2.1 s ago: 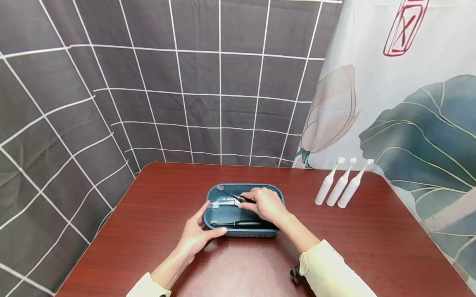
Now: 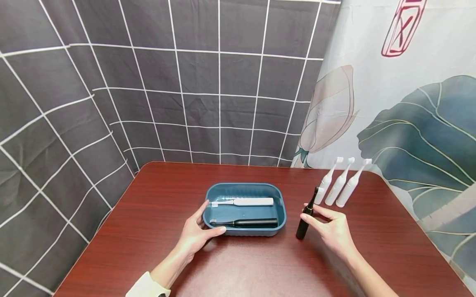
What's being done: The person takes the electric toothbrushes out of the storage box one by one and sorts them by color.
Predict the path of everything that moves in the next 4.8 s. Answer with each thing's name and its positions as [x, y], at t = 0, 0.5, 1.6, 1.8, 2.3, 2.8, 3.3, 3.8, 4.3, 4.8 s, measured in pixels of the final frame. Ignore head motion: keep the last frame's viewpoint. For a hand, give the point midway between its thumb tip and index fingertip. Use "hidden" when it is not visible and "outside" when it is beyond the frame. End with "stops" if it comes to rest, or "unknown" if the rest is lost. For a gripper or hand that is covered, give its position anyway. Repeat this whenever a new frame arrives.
white electric toothbrush: [245, 201] [245, 201] [245, 201] [245, 201] [245, 201] [245, 201] [239, 202] [239, 202] [238, 194] [247, 204]
right hand: [308, 210] [308, 213] [311, 227] [290, 222] [249, 210] [239, 202] [240, 204] [242, 203] [240, 195] [250, 206]

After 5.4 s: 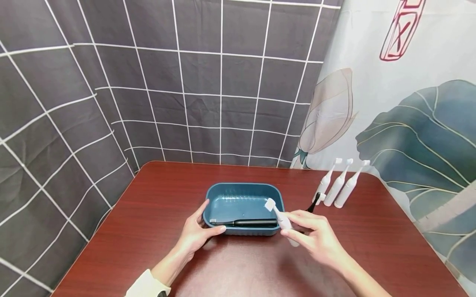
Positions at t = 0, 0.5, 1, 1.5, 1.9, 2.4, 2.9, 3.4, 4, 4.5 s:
white electric toothbrush: [283, 222] [313, 229] [349, 220] [369, 202] [361, 197] [340, 195] [330, 195] stops
right hand: [284, 227] [315, 231] [350, 221] [373, 201] [367, 195] [346, 196] [335, 195] [333, 195] [334, 196] [345, 197]

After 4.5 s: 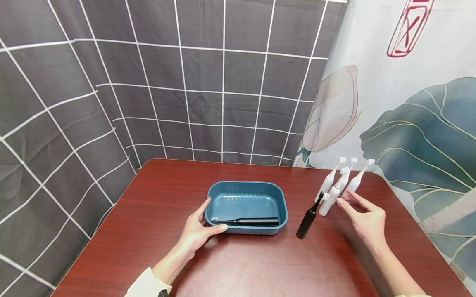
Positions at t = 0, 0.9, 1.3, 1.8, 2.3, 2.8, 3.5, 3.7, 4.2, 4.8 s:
black electric toothbrush: [247, 221] [247, 221] [247, 221] [247, 221] [244, 217] [245, 212] [245, 196] [246, 196] [260, 201] [312, 200]
right hand: [349, 197] [342, 208] [274, 231] [245, 208] [245, 217] [243, 214] [245, 196] [245, 198] [258, 204] [309, 204]

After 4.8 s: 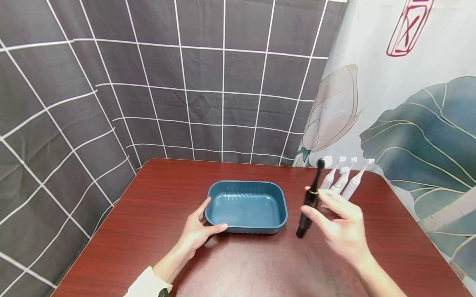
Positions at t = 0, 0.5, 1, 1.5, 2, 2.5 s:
black electric toothbrush: [312, 199] [348, 205] [334, 211] [325, 217] [323, 217] hidden
right hand: [309, 203] [346, 207] [335, 212] [326, 217] [325, 217] unknown

